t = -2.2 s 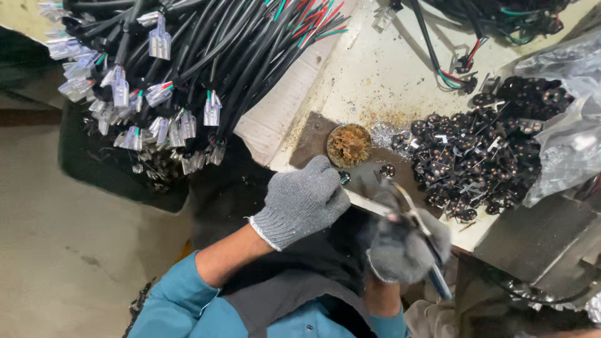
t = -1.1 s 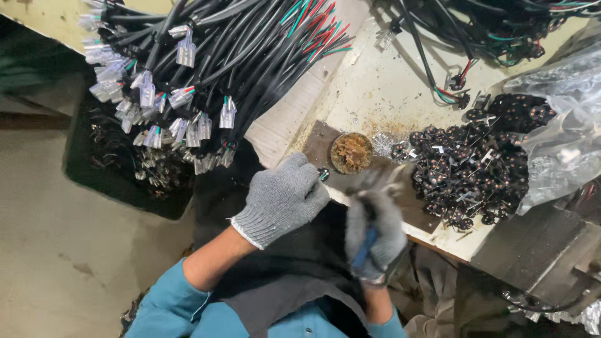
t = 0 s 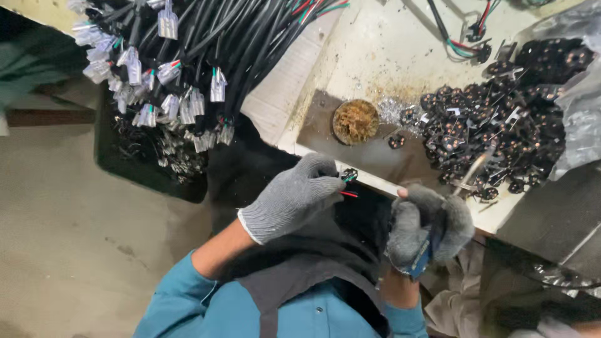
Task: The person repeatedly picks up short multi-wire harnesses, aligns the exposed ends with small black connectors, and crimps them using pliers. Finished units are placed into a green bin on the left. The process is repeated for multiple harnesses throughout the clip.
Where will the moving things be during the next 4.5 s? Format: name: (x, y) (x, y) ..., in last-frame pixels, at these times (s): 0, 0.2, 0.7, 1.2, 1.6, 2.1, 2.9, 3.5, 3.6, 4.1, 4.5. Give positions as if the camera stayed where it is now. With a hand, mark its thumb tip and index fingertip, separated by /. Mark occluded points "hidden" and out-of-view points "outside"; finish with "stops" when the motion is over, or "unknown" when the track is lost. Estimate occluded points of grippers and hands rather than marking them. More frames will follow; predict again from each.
blue-handled soldering iron: (443, 216) (392, 215) (399, 199) (389, 199) (410, 185) (386, 209) (370, 193) (396, 222) (390, 221) stops
black wire harness with round connector: (342, 185) (347, 186) (349, 187) (351, 189) (338, 160) (324, 172) (336, 164) stops
left hand: (336, 205)/(340, 188) (344, 208)/(347, 191) (347, 202)/(348, 191) (349, 203)/(349, 195) (333, 162)/(330, 163) (325, 172)/(322, 168) (339, 175)/(329, 171) (345, 174)/(330, 172) stops
right hand: (388, 196)/(401, 189) (361, 207)/(378, 196) (365, 199)/(400, 172) (365, 197)/(404, 172) (386, 178)/(415, 171) (349, 195)/(371, 182) (353, 174)/(372, 170) (387, 217)/(385, 201) (382, 213)/(382, 198) (378, 208)/(376, 196) (379, 206)/(378, 194)

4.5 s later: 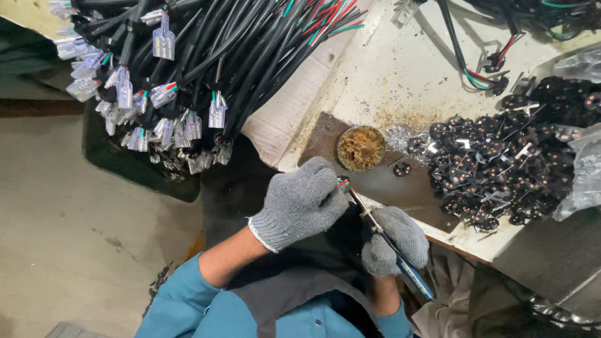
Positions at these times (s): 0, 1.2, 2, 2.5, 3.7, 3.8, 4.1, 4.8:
blue-handled soldering iron: (387, 240) (387, 241) (381, 243) (404, 210) (462, 199) (453, 165) (409, 214) (416, 213)
small round black connector: hidden hidden hidden hidden hidden hidden (414, 204) (413, 188)
left hand: (345, 195)/(326, 193) (350, 194)/(333, 194) (341, 196)/(327, 191) (346, 187)/(335, 181) (344, 187)/(330, 186) (343, 184)/(330, 182) (338, 184)/(324, 183) (339, 186)/(328, 186)
right hand: (378, 227)/(377, 212) (379, 230)/(381, 214) (369, 227)/(368, 217) (389, 206)/(383, 192) (425, 184)/(441, 174) (443, 167)/(458, 150) (402, 196)/(414, 187) (403, 192)/(414, 187)

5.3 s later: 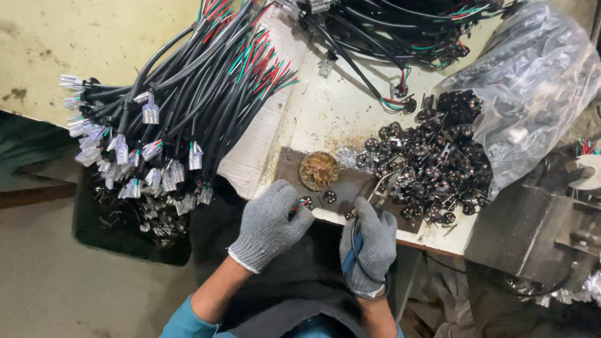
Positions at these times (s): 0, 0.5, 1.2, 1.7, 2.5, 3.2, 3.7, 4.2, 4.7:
blue-handled soldering iron: (366, 221) (371, 218) (351, 223) (356, 193) (370, 225) (363, 236) (371, 236) (368, 236) (347, 218)
black wire harness with round connector: (301, 204) (300, 204) (276, 217) hidden hidden hidden hidden hidden hidden
black wire harness with red and green leads: hidden hidden hidden hidden hidden (321, 235) (322, 239) (319, 240) (304, 191)
small round black connector: (351, 215) (360, 202) hidden hidden (359, 192) stops
left hand: (306, 208)/(293, 209) (305, 207)/(291, 209) (272, 228)/(271, 220) unknown
right hand: (354, 213)/(360, 195) (353, 209)/(363, 194) (347, 207)/(348, 192) (355, 196)/(358, 185) (356, 212)/(365, 198) (336, 232)/(362, 210) (342, 238)/(364, 215) (335, 241)/(363, 219) (330, 213)/(337, 203)

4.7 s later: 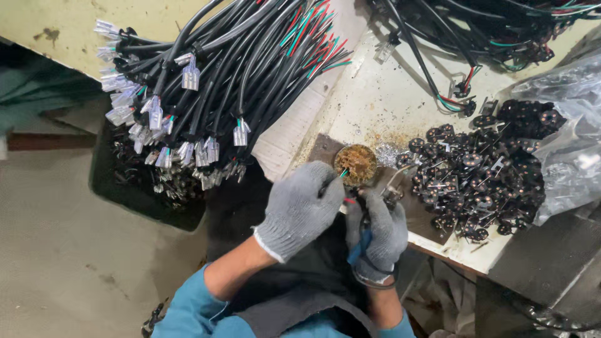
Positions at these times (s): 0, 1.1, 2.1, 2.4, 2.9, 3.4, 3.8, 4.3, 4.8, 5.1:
blue-handled soldering iron: (374, 216) (376, 263) (395, 255) (384, 259) (384, 257) (391, 255) (450, 265) (417, 259) (389, 261) (380, 265)
black wire harness with red and green leads: (336, 183) (339, 212) (338, 212) (339, 212) (340, 209) (340, 210) (341, 205) (340, 206) (337, 213) (338, 211)
left hand: (333, 186)/(327, 187) (341, 220)/(334, 211) (345, 221)/(332, 212) (346, 224)/(334, 213) (346, 222)/(333, 211) (345, 221)/(332, 212) (346, 215)/(332, 208) (344, 217)/(332, 209) (341, 224)/(329, 217) (343, 223)/(331, 214)
right hand: (355, 208)/(366, 199) (371, 250)/(371, 242) (386, 242)/(383, 231) (376, 245)/(377, 234) (380, 239)/(377, 231) (381, 240)/(380, 230) (443, 249)/(438, 233) (415, 253)/(421, 236) (383, 244)/(389, 228) (376, 233)/(363, 223)

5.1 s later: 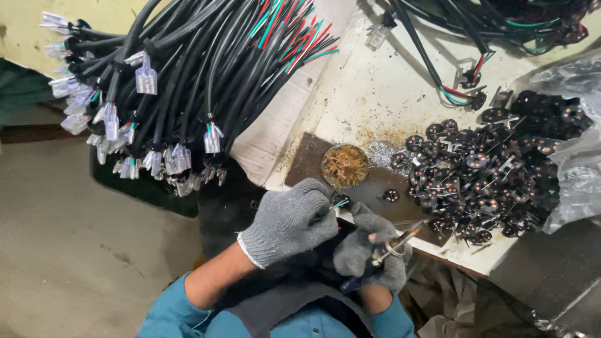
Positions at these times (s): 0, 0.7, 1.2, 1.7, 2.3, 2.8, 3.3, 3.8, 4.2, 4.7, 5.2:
blue-handled soldering iron: (377, 259) (408, 257) (387, 251) (404, 240) (394, 229) (369, 228) (367, 222) (378, 230) (384, 256) (375, 256) (378, 256)
black wire harness with red and green leads: (331, 208) (328, 206) (342, 239) (335, 229) (324, 186) (330, 200) (332, 195) (330, 202) stops
small round black connector: (341, 201) (338, 200) (344, 234) (343, 227) (331, 195) (339, 199) (342, 195) (339, 197) stops
left hand: (336, 221)/(323, 212) (326, 232)/(330, 214) (336, 251)/(334, 243) (332, 239)/(330, 229) (333, 195)/(319, 195) (323, 207)/(319, 199) (337, 207)/(329, 195) (338, 211)/(324, 207) stops
right hand: (374, 226)/(362, 215) (383, 233)/(387, 221) (352, 242)/(388, 232) (369, 223)/(410, 216) (367, 218)/(393, 216) (338, 211)/(353, 199) (347, 200)/(357, 197) (366, 221)/(378, 209) (377, 246)/(379, 231) (366, 259)/(370, 237) (371, 245)/(372, 228)

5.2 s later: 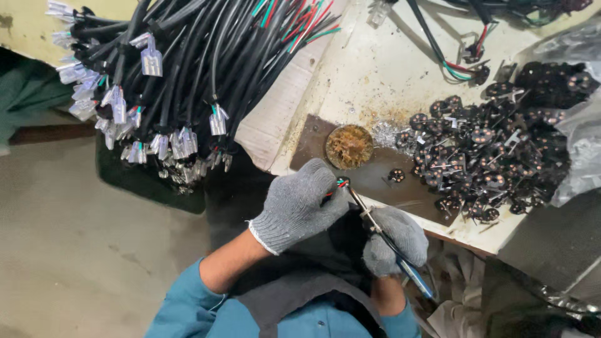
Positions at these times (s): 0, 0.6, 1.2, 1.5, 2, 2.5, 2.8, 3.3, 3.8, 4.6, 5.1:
blue-handled soldering iron: (385, 239) (383, 238) (389, 234) (383, 235) (428, 231) (394, 239) (385, 239) (393, 234) (461, 266) (383, 201) (399, 214)
black wire harness with red and green leads: (334, 188) (335, 189) (335, 187) (334, 186) (336, 185) (337, 186) (336, 188) (337, 185) (338, 183) (334, 184) (322, 177)
small round black connector: (343, 182) (343, 183) (344, 180) (343, 179) (344, 179) (345, 180) (344, 181) (346, 179) (347, 177) (343, 178) (332, 172)
small round black connector: (396, 176) (396, 176) (396, 176) (396, 176) (396, 176) (396, 176) (396, 176) (396, 176) (396, 176) (369, 177) (366, 172)
left hand: (346, 194)/(330, 190) (348, 196)/(329, 191) (349, 194)/(330, 188) (348, 192)/(330, 187) (347, 191)/(331, 187) (346, 194)/(331, 189) (350, 195)/(331, 191) (350, 191)/(331, 188) (349, 188)/(332, 186) (343, 184)/(327, 181) (333, 180)/(318, 180)
right hand: (377, 229)/(378, 213) (376, 229)/(378, 214) (376, 223)/(377, 210) (371, 222)/(373, 208) (419, 214)/(416, 206) (394, 224)/(390, 211) (378, 222)/(378, 212) (382, 223)/(380, 210) (429, 230)/(432, 220) (369, 187)/(392, 174) (399, 192)/(406, 185)

